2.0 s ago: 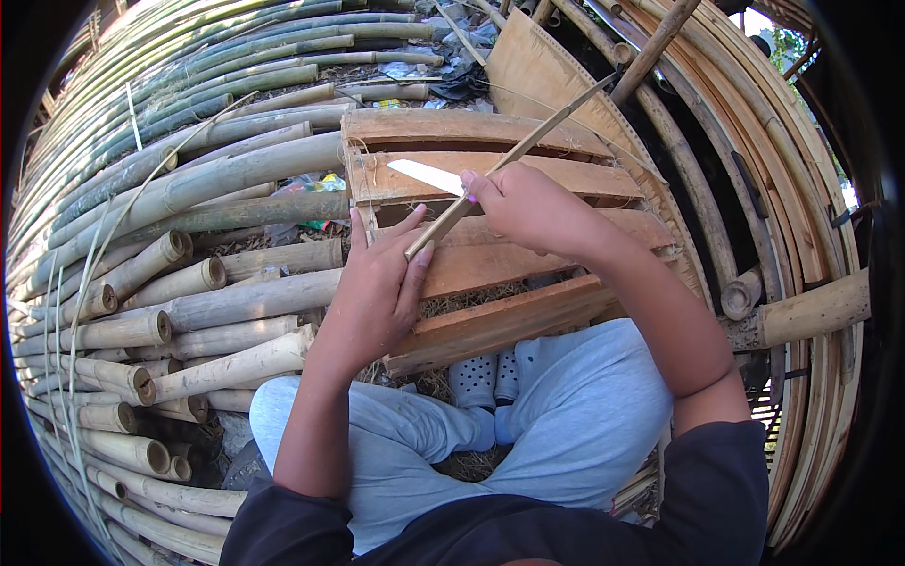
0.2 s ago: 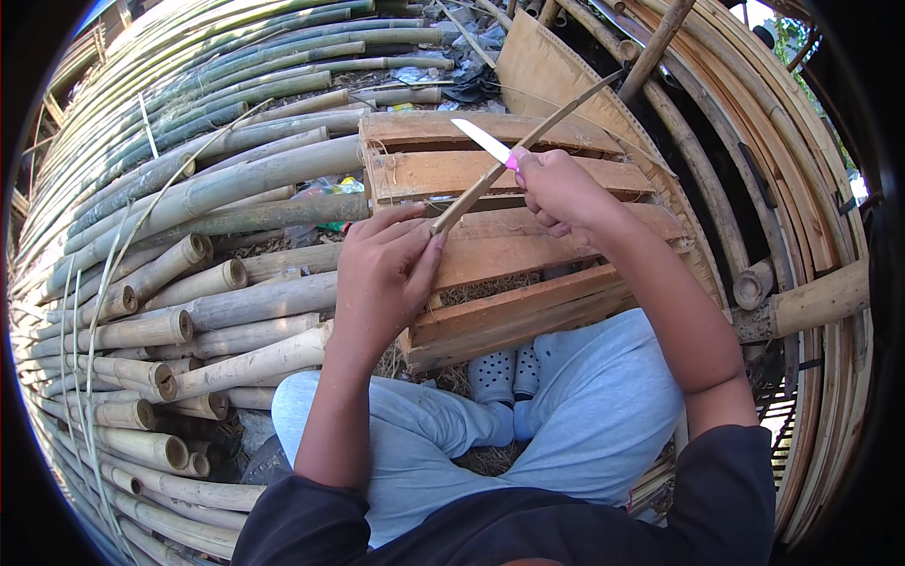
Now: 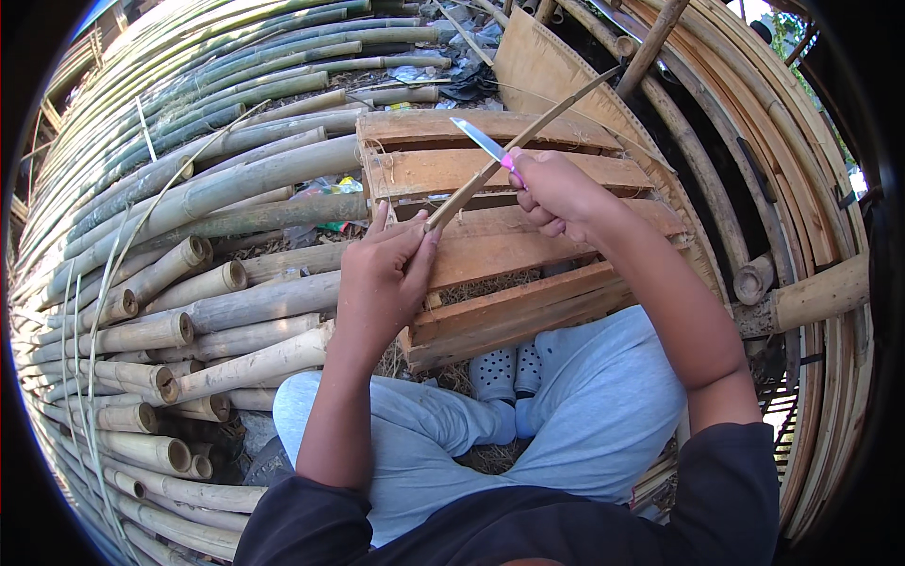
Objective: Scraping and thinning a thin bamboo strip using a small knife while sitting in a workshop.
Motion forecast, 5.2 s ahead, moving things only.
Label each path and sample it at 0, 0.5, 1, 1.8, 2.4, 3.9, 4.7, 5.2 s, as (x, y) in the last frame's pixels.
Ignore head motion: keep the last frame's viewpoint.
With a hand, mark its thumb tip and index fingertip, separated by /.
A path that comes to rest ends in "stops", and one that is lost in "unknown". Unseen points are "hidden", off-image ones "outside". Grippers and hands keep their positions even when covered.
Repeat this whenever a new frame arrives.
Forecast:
small knife with pink handle: (503, 156) (504, 147) (502, 153) (462, 192) (490, 158) (457, 154) (458, 148) (449, 159)
right hand: (502, 162)/(513, 193) (505, 154)/(515, 191) (503, 153)/(509, 189) (478, 181)/(490, 217) (499, 153)/(508, 191) (455, 186)/(466, 177) (456, 185)/(470, 195) (450, 194)/(464, 199)

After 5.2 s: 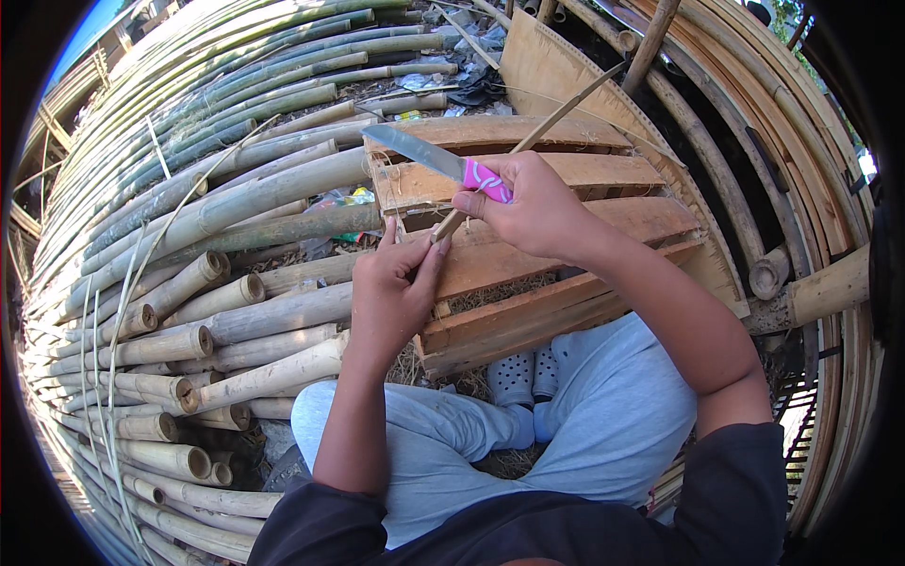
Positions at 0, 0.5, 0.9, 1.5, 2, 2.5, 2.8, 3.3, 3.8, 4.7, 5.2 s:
small knife with pink handle: (452, 167) (515, 146) (518, 126) (489, 178) (508, 162) (467, 203) (467, 203) (490, 177) (489, 188) (469, 200) (479, 182)
right hand: (455, 202)/(470, 206) (524, 191)/(531, 189) (529, 132)/(528, 156) (501, 171)/(514, 206) (501, 166)/(516, 206) (480, 194)/(489, 232) (488, 187)/(503, 230) (492, 178)/(499, 220) (492, 192)/(499, 221) (475, 201)/(493, 249) (483, 191)/(493, 239)

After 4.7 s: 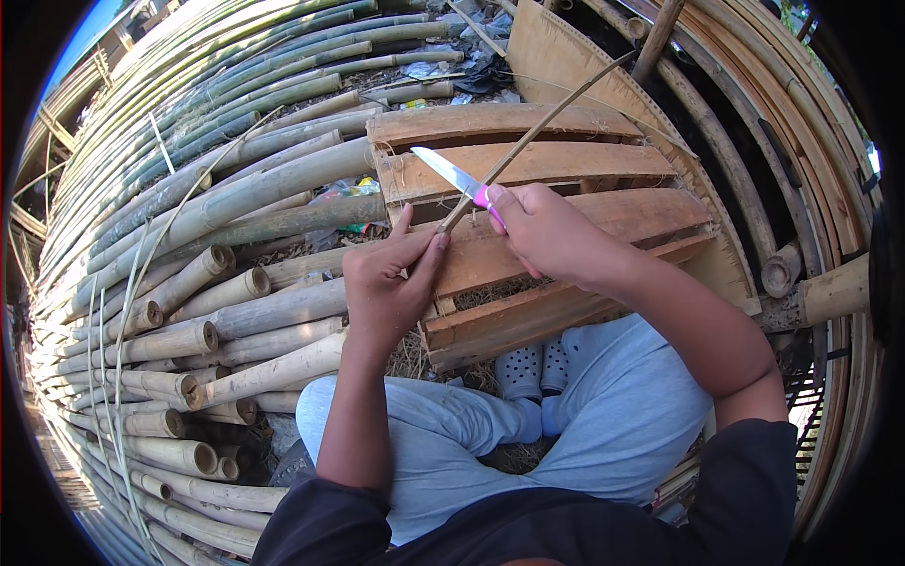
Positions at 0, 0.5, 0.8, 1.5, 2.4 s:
small knife with pink handle: (475, 191) (486, 172) (490, 161) (479, 171) (498, 153)
right hand: (482, 193)/(501, 242) (490, 182)/(501, 231) (500, 160)/(516, 202) (497, 163)/(507, 202) (500, 161)/(506, 205)

